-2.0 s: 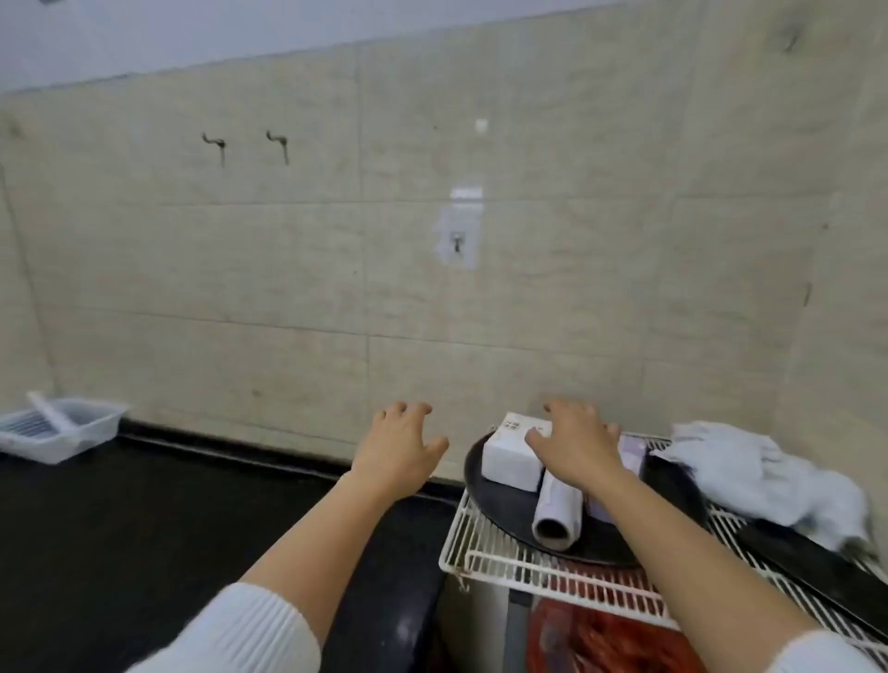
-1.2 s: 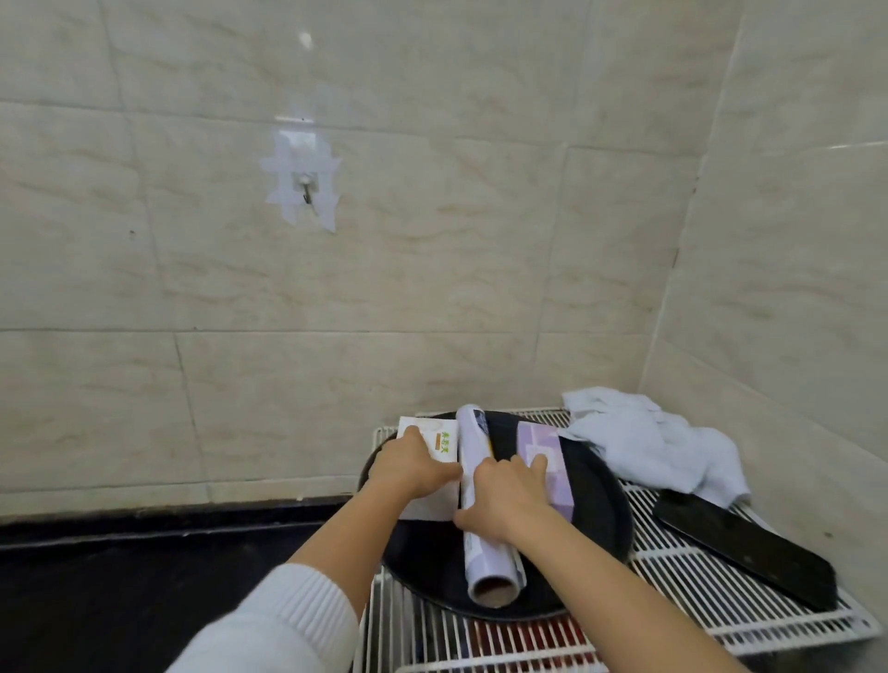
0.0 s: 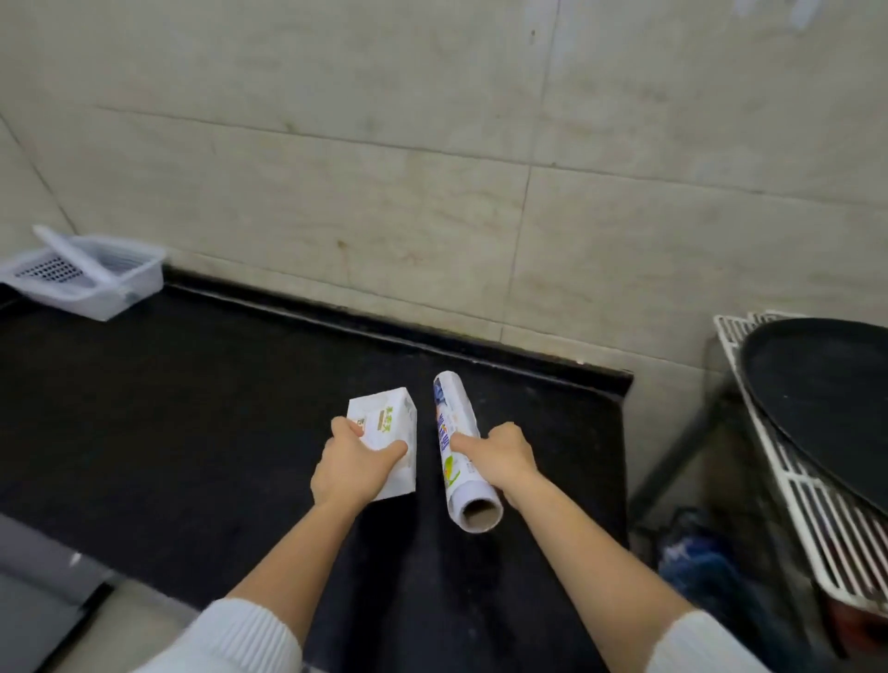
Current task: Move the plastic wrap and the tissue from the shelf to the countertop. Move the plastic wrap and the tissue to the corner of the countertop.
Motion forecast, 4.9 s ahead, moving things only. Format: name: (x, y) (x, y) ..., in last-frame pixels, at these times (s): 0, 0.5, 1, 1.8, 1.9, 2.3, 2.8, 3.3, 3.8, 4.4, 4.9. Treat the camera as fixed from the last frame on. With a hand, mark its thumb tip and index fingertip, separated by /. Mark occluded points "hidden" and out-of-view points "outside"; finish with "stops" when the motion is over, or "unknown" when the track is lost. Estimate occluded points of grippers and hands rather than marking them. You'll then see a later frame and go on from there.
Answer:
white rectangular tissue pack: (384, 440) (334, 479) (328, 484) (328, 484) (328, 484) (328, 484) (328, 484) (328, 484) (328, 484) (337, 480) (188, 437)
thick plastic wrap roll: (463, 451) (394, 500) (397, 470) (397, 470) (397, 470) (397, 470) (397, 470) (397, 470) (397, 470) (388, 498) (244, 437)
purple and white carton: outside outside outside outside outside outside (693, 332) (483, 487) (461, 497) (467, 511) (467, 511)
left hand: (400, 442)/(359, 432) (350, 498)/(321, 480) (386, 433)/(372, 424) outside/(843, 417) outside/(839, 417) outside/(842, 416) (614, 390)/(610, 367) (275, 528)/(263, 498) (280, 536)/(263, 514) (357, 492)/(341, 450) (178, 427)/(154, 405)
right hand: (447, 435)/(479, 442) (373, 519)/(396, 518) (426, 461)/(453, 462) outside outside outside (784, 353)/(761, 346) (470, 508)/(501, 488) (427, 519)/(461, 486) (363, 504)/(390, 508) (228, 443)/(238, 450)

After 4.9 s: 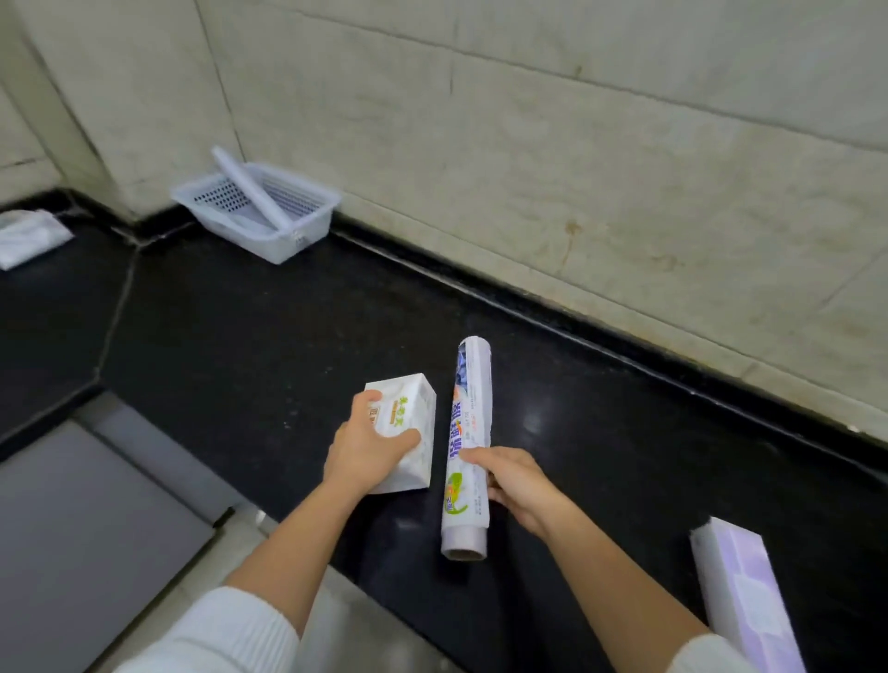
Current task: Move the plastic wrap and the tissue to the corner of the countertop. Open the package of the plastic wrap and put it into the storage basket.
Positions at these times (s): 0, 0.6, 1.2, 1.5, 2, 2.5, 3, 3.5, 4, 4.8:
white rectangular tissue pack: (401, 430) (91, 342) (73, 254) (65, 238) (58, 245) stops
thick plastic wrap roll: (469, 447) (164, 346) (163, 275) (157, 280) (154, 267) stops
purple and white carton: (746, 599) (746, 599) (746, 599) (746, 599) (746, 599) (746, 599) (746, 599) (724, 596) (714, 590) (378, 463)
left hand: (414, 429)/(380, 392) (94, 335)/(63, 312) (78, 254)/(59, 229) (65, 245)/(59, 214) (89, 250)/(90, 224) (262, 335)/(280, 315) (477, 545)/(492, 511) (638, 567)/(633, 511) (644, 568)/(631, 509) (288, 484)/(277, 455)
right hand: (461, 456)/(461, 460) (144, 344)/(156, 355) (139, 271)/(166, 281) (128, 280)/(165, 287) (134, 268)/(177, 278) (288, 350)/(314, 368) (533, 605)/(550, 631) (740, 601)/(787, 598) (706, 591)/(751, 593) (361, 472)/(393, 453)

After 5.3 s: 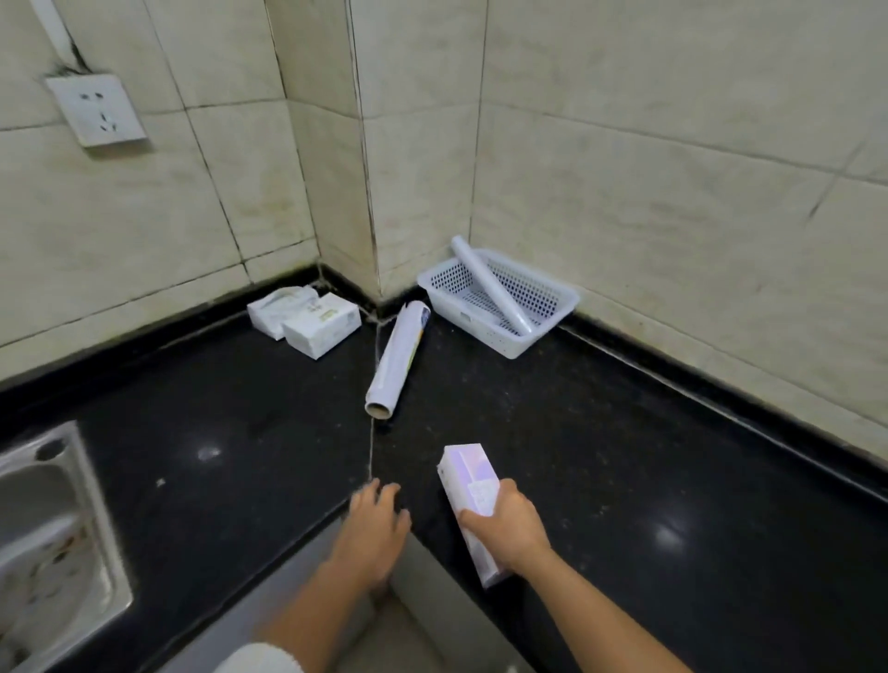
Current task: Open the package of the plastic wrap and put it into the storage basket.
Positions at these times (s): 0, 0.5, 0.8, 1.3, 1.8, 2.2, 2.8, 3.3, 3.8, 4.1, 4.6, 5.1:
purple and white carton: (475, 508) (464, 362) (446, 339) (443, 323) (446, 326) (447, 326) (440, 321) (441, 332) (427, 320) (433, 322) (441, 315) (524, 419)
clear plastic packet: hidden hidden hidden hidden hidden hidden (481, 322) (479, 321) (481, 310) (485, 316) (530, 290) (550, 311)
left hand: (405, 506)/(394, 480) (421, 357)/(432, 363) (436, 321)/(441, 326) (437, 348)/(434, 316) (433, 351)/(431, 313) (432, 350)/(436, 310) (433, 350)/(434, 308) (430, 352)/(432, 311) (414, 336)/(416, 300) (412, 334)/(421, 299) (423, 338)/(422, 298) (487, 416)/(511, 387)
right hand: (464, 510)/(493, 495) (454, 355)/(469, 353) (454, 314)/(447, 323) (458, 284)/(464, 292) (490, 299)/(489, 280) (480, 308)/(475, 311) (459, 308)/(465, 289) (458, 322)/(462, 318) (502, 308)/(500, 314) (488, 297)/(500, 288) (546, 290)/(544, 281) (563, 308)/(565, 311)

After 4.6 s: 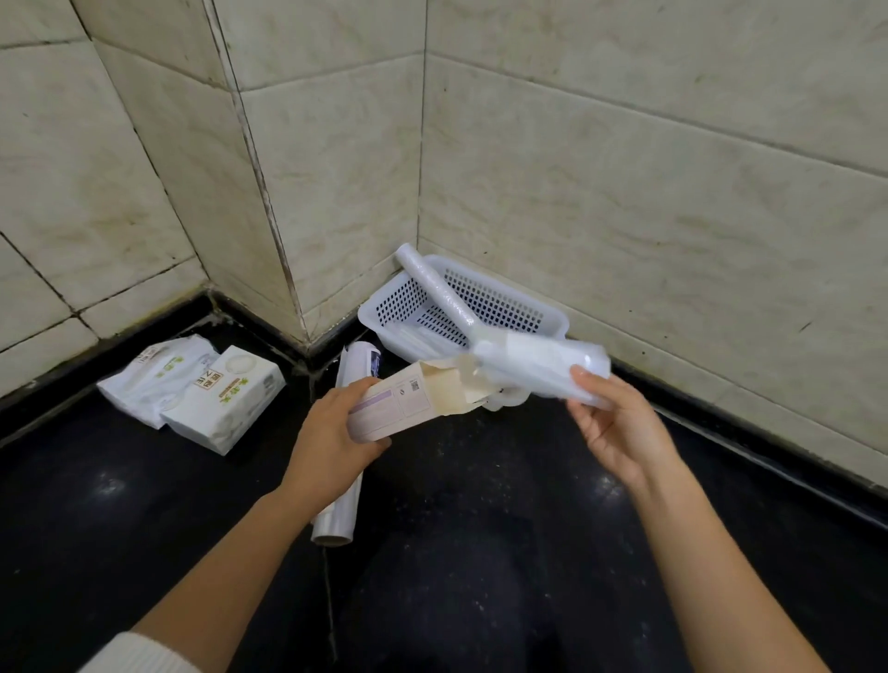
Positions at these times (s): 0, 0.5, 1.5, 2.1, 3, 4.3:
thick plastic wrap roll: (347, 444) (347, 444) (347, 444) (347, 444) (390, 449) (474, 338)
printed paper wrapper: hidden hidden hidden hidden (352, 454) (340, 437)
purple and white carton: (409, 398) (538, 528) (510, 505) stops
clear plastic packet: (541, 365) (560, 378) (462, 364) (467, 360) (446, 357) (446, 357)
left hand: (388, 440)/(378, 377) (488, 533)/(514, 481) (424, 370)/(418, 336) (398, 341)/(384, 310) (335, 481)/(333, 471) (357, 395)/(340, 377)
right hand: (570, 371)/(565, 358) (587, 385)/(582, 379) (489, 355)/(494, 360) (470, 339)/(486, 341) (355, 443)/(357, 466) (449, 348)/(463, 350)

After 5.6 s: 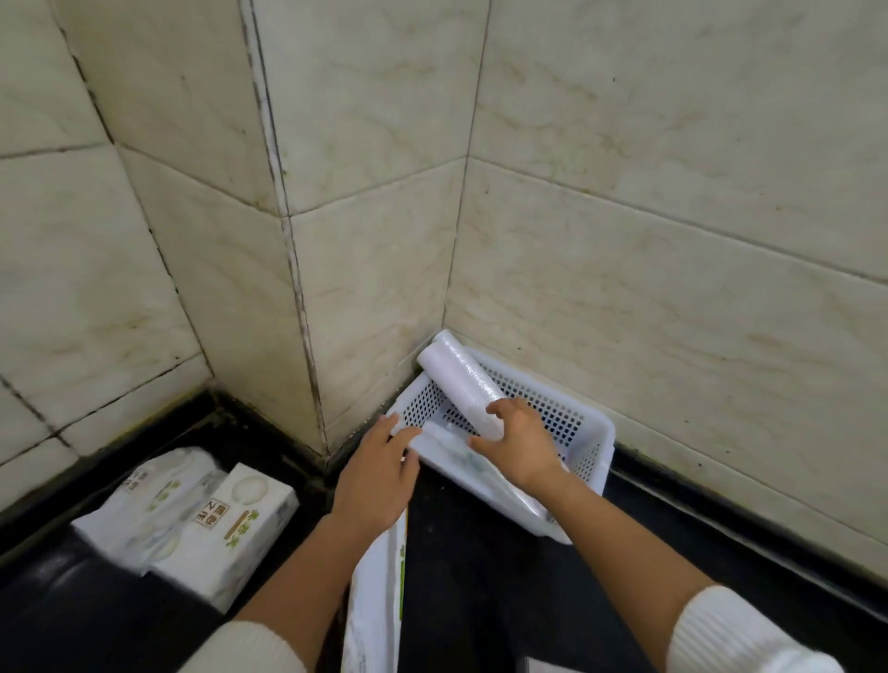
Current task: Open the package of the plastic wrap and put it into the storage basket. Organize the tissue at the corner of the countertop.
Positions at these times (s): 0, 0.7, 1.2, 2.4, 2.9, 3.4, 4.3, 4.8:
white rectangular tissue pack: (226, 536) (230, 535) (229, 525) (201, 457) stops
crumpled soft tissue pack: (146, 506) (146, 506) (168, 464) (169, 419) stops
thick plastic wrap roll: (479, 405) (486, 429) (486, 429) (486, 429) (474, 399) (494, 394) (490, 371) (495, 371)
thin plastic wrap roll: (486, 384) (486, 384) (486, 384) (486, 384) (486, 384) (489, 394) (495, 410) (497, 407)
left hand: (411, 447)/(415, 420) (114, 594)/(101, 552) (135, 504)/(135, 504) (234, 503)/(221, 470) (450, 448)/(436, 419) (462, 427)/(440, 408) (471, 416)/(472, 393) (467, 418)/(472, 389)
right hand: (467, 435)/(489, 404) (225, 584)/(245, 509) (227, 561)/(239, 502) (297, 481)/(306, 474) (492, 433)/(507, 411) (500, 424)/(509, 407) (507, 401)/(515, 380) (514, 409)/(522, 382)

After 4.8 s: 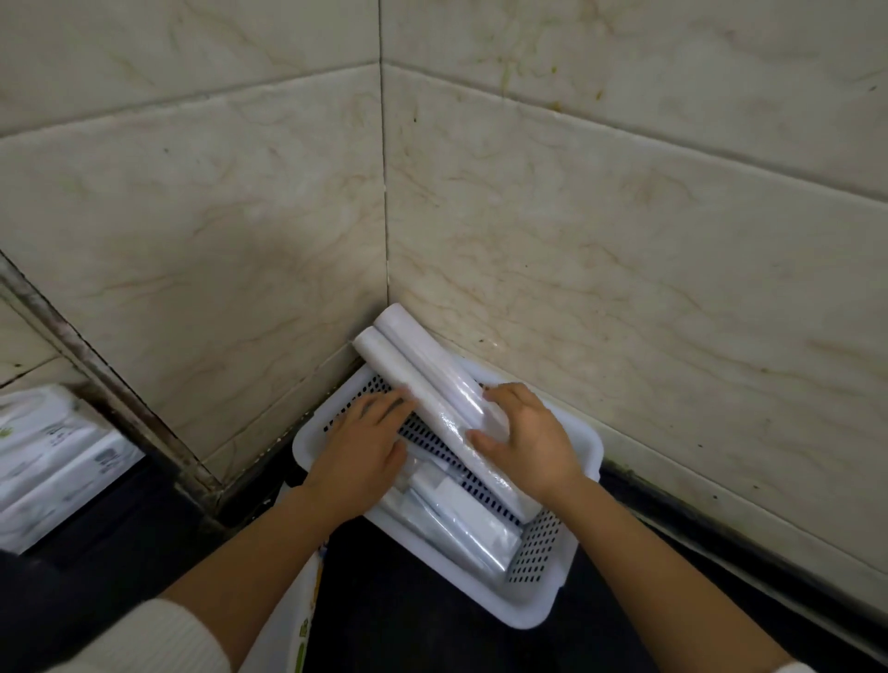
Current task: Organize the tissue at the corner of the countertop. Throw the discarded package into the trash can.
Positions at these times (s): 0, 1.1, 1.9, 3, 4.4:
printed paper wrapper: (291, 604) (291, 604) (291, 604) (298, 662) hidden
clear plastic packet: (465, 516) (514, 442) (395, 480) (397, 515) hidden
left hand: (405, 438)/(416, 397) (417, 489)/(437, 487) (335, 447)/(344, 412) outside unknown
right hand: (466, 428)/(483, 388) (516, 452)/(510, 467) (364, 466)/(387, 449) outside unknown

